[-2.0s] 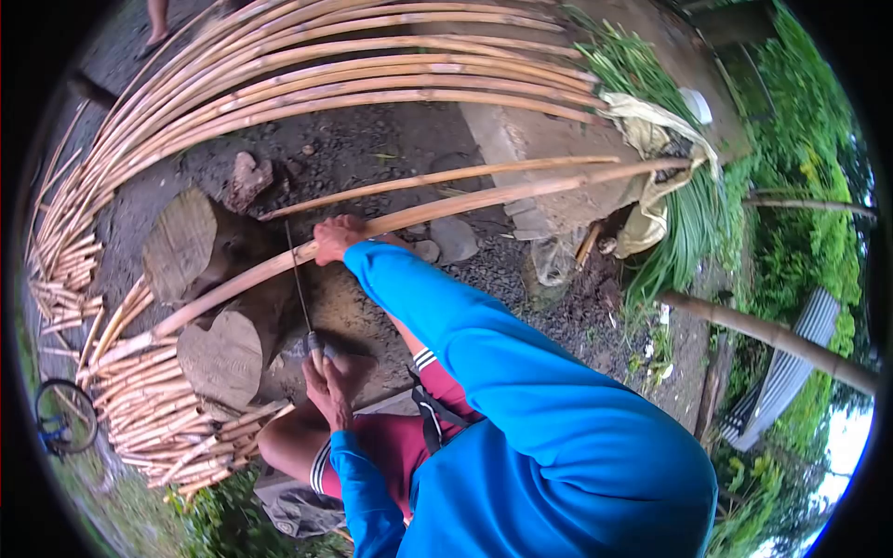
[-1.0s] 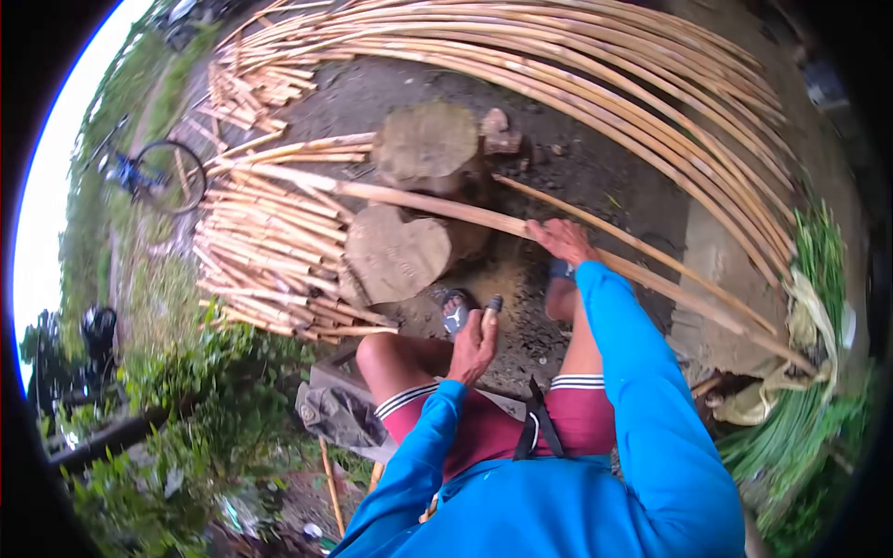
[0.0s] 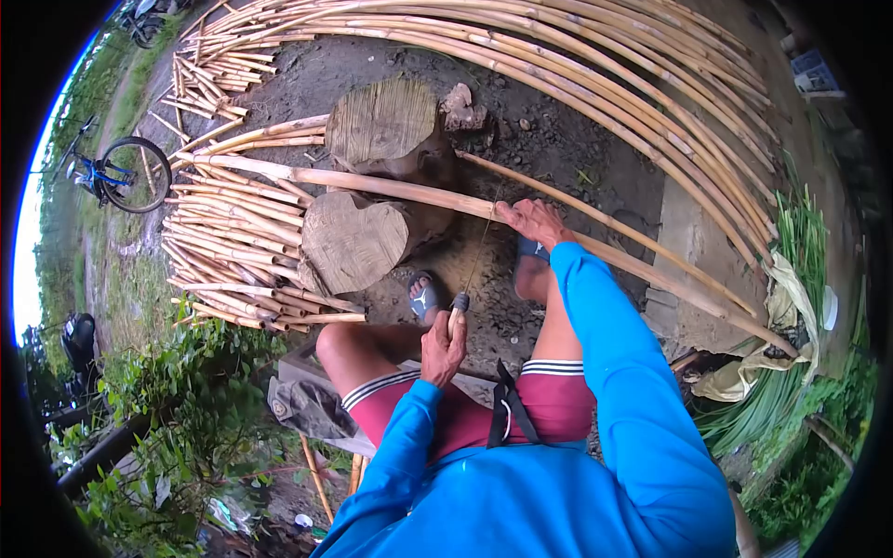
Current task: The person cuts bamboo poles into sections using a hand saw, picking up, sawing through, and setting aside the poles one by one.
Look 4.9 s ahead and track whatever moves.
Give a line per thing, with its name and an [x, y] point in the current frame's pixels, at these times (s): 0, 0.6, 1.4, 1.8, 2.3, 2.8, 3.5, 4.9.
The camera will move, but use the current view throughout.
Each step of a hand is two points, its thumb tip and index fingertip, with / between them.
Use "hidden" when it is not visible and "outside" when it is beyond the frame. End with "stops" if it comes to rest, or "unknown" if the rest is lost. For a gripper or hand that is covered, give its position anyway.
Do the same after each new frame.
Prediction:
hand saw with wooden handle: [466, 286] [489, 230] [468, 278] [473, 271] [485, 237] [464, 299] [466, 296] [475, 259]
left hand: [463, 317]/[453, 328] [489, 262]/[477, 270] [469, 307]/[461, 314] [474, 300]/[466, 307] [485, 274]/[472, 286] [469, 321]/[464, 322] [465, 330]/[461, 323] [474, 296]/[467, 299]
right hand: [497, 211]/[513, 215] [508, 235]/[518, 217] [527, 230]/[530, 224] stops

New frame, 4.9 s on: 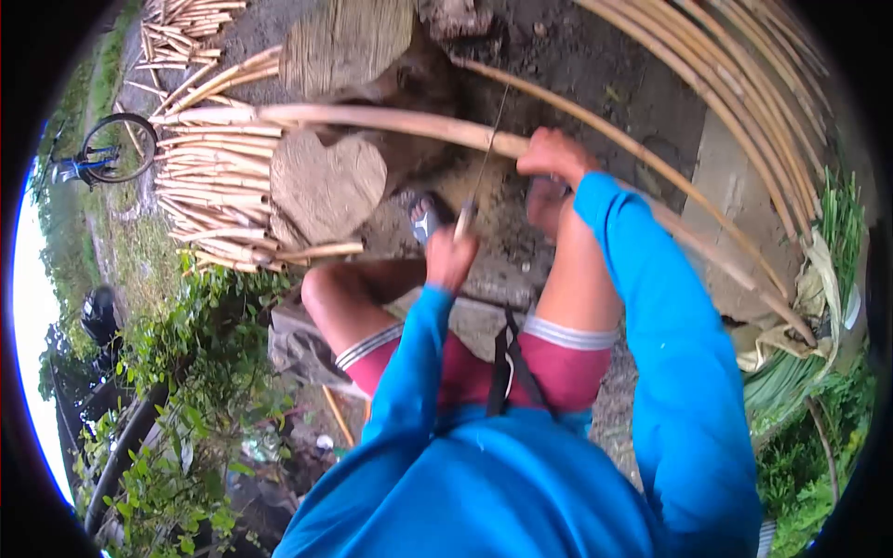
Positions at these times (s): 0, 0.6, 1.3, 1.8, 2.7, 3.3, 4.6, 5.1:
hand saw with wooden handle: [474, 193] [465, 228] [457, 255] [477, 203] [467, 219] [482, 158] [396, 240] [467, 184]
long bamboo pole: [491, 139] [494, 140] [484, 137] [496, 141] [485, 139] [478, 138] [468, 134] [477, 144]
left hand: [472, 237]/[466, 238] [464, 271]/[460, 278] [454, 292]/[453, 283] [477, 254]/[471, 257] [467, 270]/[456, 266] [469, 219]/[460, 224] [418, 299]/[413, 300] [465, 236]/[460, 241]
right hand: [531, 166]/[534, 155] [535, 165]/[540, 155] [536, 164]/[542, 168] [542, 167]/[550, 170] [535, 172]/[540, 173] [524, 170]/[534, 168] [524, 172]/[539, 163] [513, 182]/[533, 168]

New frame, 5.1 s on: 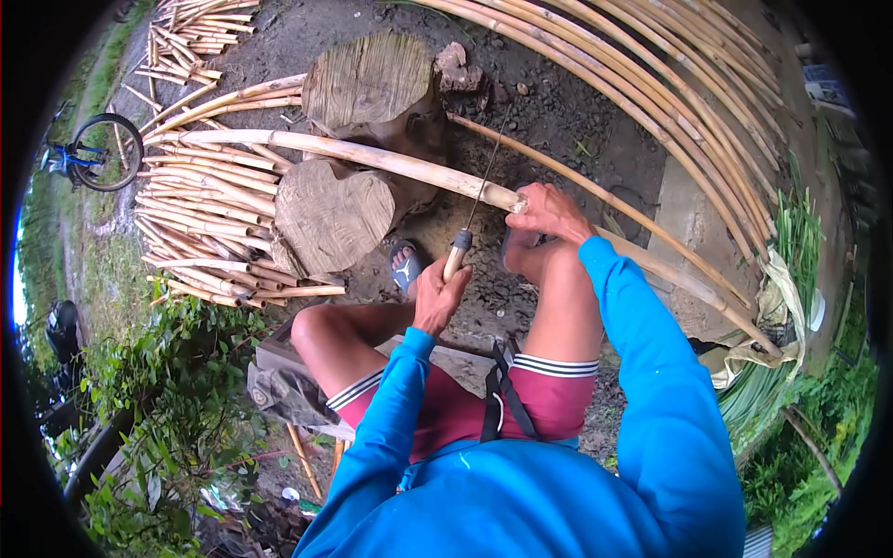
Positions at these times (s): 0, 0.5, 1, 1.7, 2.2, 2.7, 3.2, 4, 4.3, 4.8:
hand saw with wooden handle: [469, 223] [459, 255] [448, 283] [445, 292] [474, 218] [462, 258] [454, 266] [460, 262] [466, 247] [469, 234]
left hand: [467, 270]/[460, 276] [455, 301]/[448, 309] [451, 317]/[446, 313] [450, 318]/[445, 320] [466, 281]/[457, 283] [458, 292]/[451, 296] [453, 298]/[451, 295] [459, 309]/[449, 310] [456, 301]/[445, 299] [462, 284]/[452, 287]

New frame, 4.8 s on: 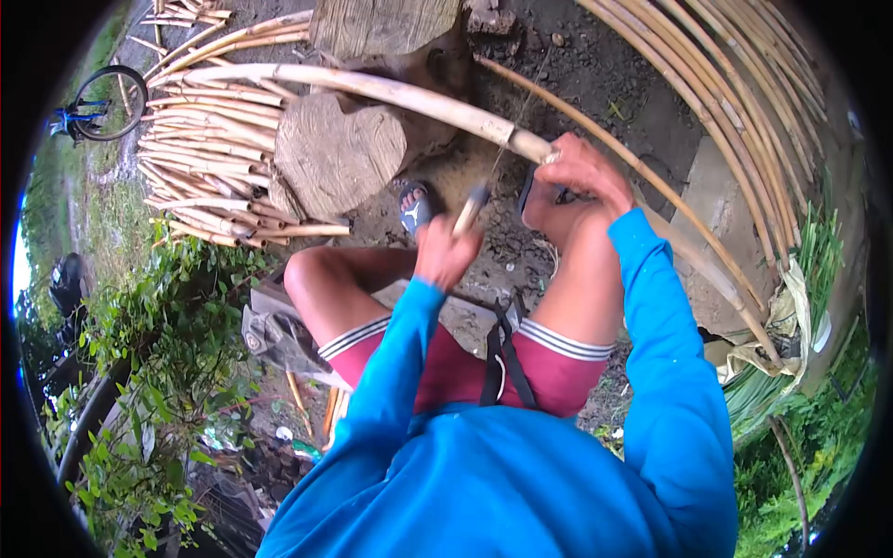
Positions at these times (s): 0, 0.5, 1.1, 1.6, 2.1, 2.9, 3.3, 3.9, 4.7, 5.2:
hand saw with wooden handle: [487, 183] [433, 230] [447, 212] [441, 245] [469, 218] [269, 233] [238, 303] [236, 281] [237, 273] [255, 237]
long bamboo pole: [500, 131] [287, 81] stops
cut bamboo section: hidden [661, 227] [694, 236] [363, 192] [514, 302] [364, 163] [247, 104] [314, 87] [255, 107] [321, 172]
left hand: [474, 237]/[462, 239] [443, 270]/[440, 277] [443, 267]/[441, 271] [453, 271]/[449, 281] [451, 282]/[461, 277] [297, 268]/[309, 276] [273, 318]/[283, 322] [277, 305]/[280, 300] [275, 299]/[280, 299] [310, 286]/[321, 273]
right hand: [541, 175]/[552, 165] [544, 178]/[550, 157] [688, 258]/[702, 244] [297, 307]/[335, 278] [367, 408]/[373, 365] [621, 347]/[631, 323] [360, 133]/[373, 102] [356, 144]/[357, 82] [452, 120]/[444, 77] [594, 387]/[616, 354]

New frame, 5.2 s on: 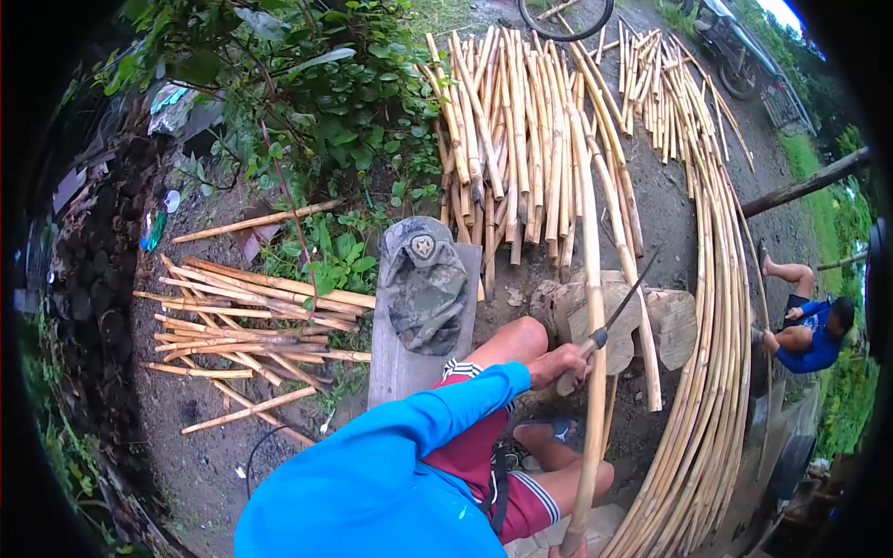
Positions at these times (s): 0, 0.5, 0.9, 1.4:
hand saw with wooden handle: [611, 321] [617, 495] [387, 395] [182, 309]
cut bamboo section: [596, 321] [540, 306] [380, 369] [250, 311]
left hand: [583, 370]/[588, 374] [553, 516]/[558, 512] [386, 455]/[394, 441] [218, 324]/[218, 319]
right hand: [553, 545]/[567, 539] outside [637, 484]/[649, 476] [378, 402]/[379, 372]

